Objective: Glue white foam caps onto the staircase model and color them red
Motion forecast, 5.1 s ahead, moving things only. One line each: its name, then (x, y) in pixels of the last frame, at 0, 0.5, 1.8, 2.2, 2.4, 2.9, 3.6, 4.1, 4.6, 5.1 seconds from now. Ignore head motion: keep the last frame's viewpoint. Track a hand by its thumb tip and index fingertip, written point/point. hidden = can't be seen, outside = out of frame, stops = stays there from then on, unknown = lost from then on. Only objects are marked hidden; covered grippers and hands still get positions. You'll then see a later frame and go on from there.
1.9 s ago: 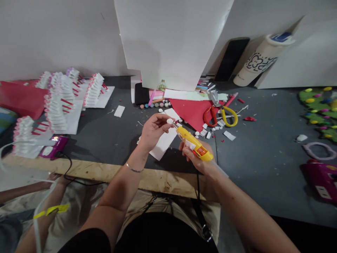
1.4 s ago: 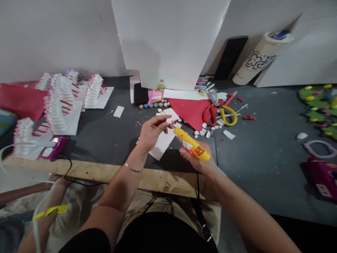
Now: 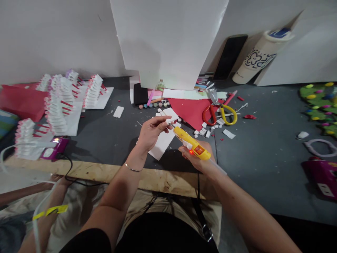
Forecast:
yellow hot glue gun: (193, 144) (193, 143) (202, 141) (202, 141) (202, 141) (203, 140) (207, 126) (220, 119) (225, 118) (238, 115)
white foam cap: (168, 122) (169, 122) (160, 112) (160, 112) (159, 112) (160, 112) hidden hidden hidden hidden
red paper sheet: (190, 111) (190, 111) (190, 111) (190, 111) (190, 111) (190, 111) (190, 111) (190, 111) (190, 111) (197, 107)
left hand: (170, 124)/(171, 119) (170, 125)/(171, 120) (160, 113)/(162, 113) (159, 113)/(163, 113) (159, 110)/(161, 111) (159, 110)/(161, 111) (148, 123)/(151, 128) (146, 134)/(148, 134) (180, 124)/(179, 129) (182, 111)/(186, 111)
right hand: (176, 146)/(184, 153) (178, 145)/(186, 153) (185, 144)/(185, 148) unknown

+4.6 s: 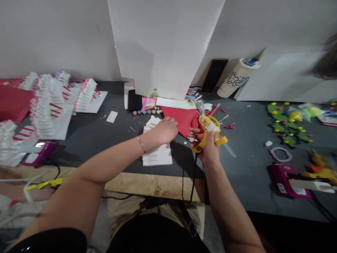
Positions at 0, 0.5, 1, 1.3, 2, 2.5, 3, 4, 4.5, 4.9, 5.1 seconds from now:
yellow hot glue gun: (210, 129) (219, 128) (217, 129) (207, 133) (183, 154) (206, 139) (216, 134) (180, 154) stops
white foam cap: hidden hidden hidden (168, 134) (154, 138) (168, 145) (169, 143) (172, 139) stops
left hand: (172, 132)/(171, 136) (174, 120)/(177, 120) (174, 126)/(175, 128) (170, 138)/(170, 133) (157, 141)/(156, 137) (167, 147)/(169, 146) (186, 140)/(187, 144) (159, 141)/(156, 135) (157, 142)/(155, 136) stops
right hand: (212, 129)/(195, 131) (221, 130)/(200, 131) (217, 130)/(199, 131) (206, 136)/(190, 137) (175, 163)/(167, 160) (202, 143)/(188, 145) (212, 136)/(196, 139) (170, 162)/(166, 161) stops

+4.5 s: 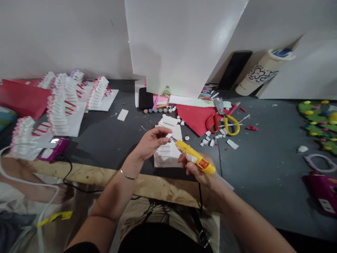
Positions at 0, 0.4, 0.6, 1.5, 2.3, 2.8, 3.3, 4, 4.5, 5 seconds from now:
yellow hot glue gun: (195, 157) (197, 157) (197, 157) (196, 159) (195, 159) (195, 158) (195, 158) (197, 156) (212, 152) (210, 153)
white foam cap: (169, 136) (167, 135) (168, 135) (170, 137) (170, 137) (169, 136) (169, 136) (169, 136) (157, 117) (163, 118)
left hand: (172, 141)/(170, 135) (171, 140)/(168, 134) (169, 139)/(168, 134) (173, 140)/(172, 136) (172, 139)/(172, 136) (172, 138)/(171, 135) (171, 138)/(171, 134) (170, 137)/(170, 134) (157, 121)/(156, 116) (161, 119)/(164, 117)
right hand: (185, 164)/(179, 164) (187, 164)/(181, 165) (186, 164)/(181, 165) (184, 164)/(187, 170) (179, 162)/(189, 171) (179, 162)/(189, 171) (180, 161)/(189, 171) (181, 160)/(188, 169) (197, 154)/(196, 162) (194, 156)/(193, 161)

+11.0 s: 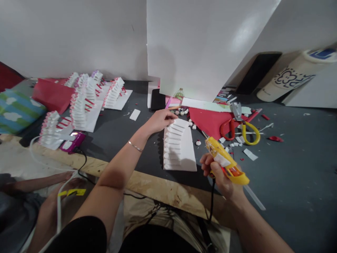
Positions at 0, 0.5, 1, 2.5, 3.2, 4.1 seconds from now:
yellow hot glue gun: (226, 161) (223, 160) (225, 161) (206, 148) (213, 156) (180, 153)
white foam staircase model: (179, 145) (179, 145) (179, 145) (172, 142) (178, 147) (176, 138)
white foam cap: hidden hidden hidden (153, 124) (149, 116) (162, 126)
left hand: (174, 122)/(178, 122) (173, 120)/(179, 122) (174, 119)/(179, 123) (152, 123)/(152, 123) (147, 116)/(150, 114) (163, 125)/(164, 127)
right hand: (207, 160)/(207, 170) (206, 160)/(205, 169) (207, 161)/(206, 169) (195, 149)/(192, 154) (198, 157)/(194, 164) (166, 156)/(171, 163)

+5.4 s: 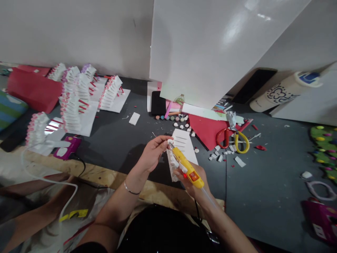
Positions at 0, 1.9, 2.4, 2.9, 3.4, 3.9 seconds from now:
yellow hot glue gun: (187, 168) (203, 166) (211, 147) (203, 146) stops
white foam cap: (170, 142) (166, 138) (173, 130) stops
left hand: (171, 142)/(171, 142) (167, 138)/(167, 138) (173, 132)/(174, 129) (176, 133)/(177, 132) stops
right hand: (171, 169)/(180, 176) (182, 166)/(185, 170) (198, 146)/(194, 149) (191, 146)/(189, 143) (189, 146)/(188, 147) (189, 147)/(188, 148)

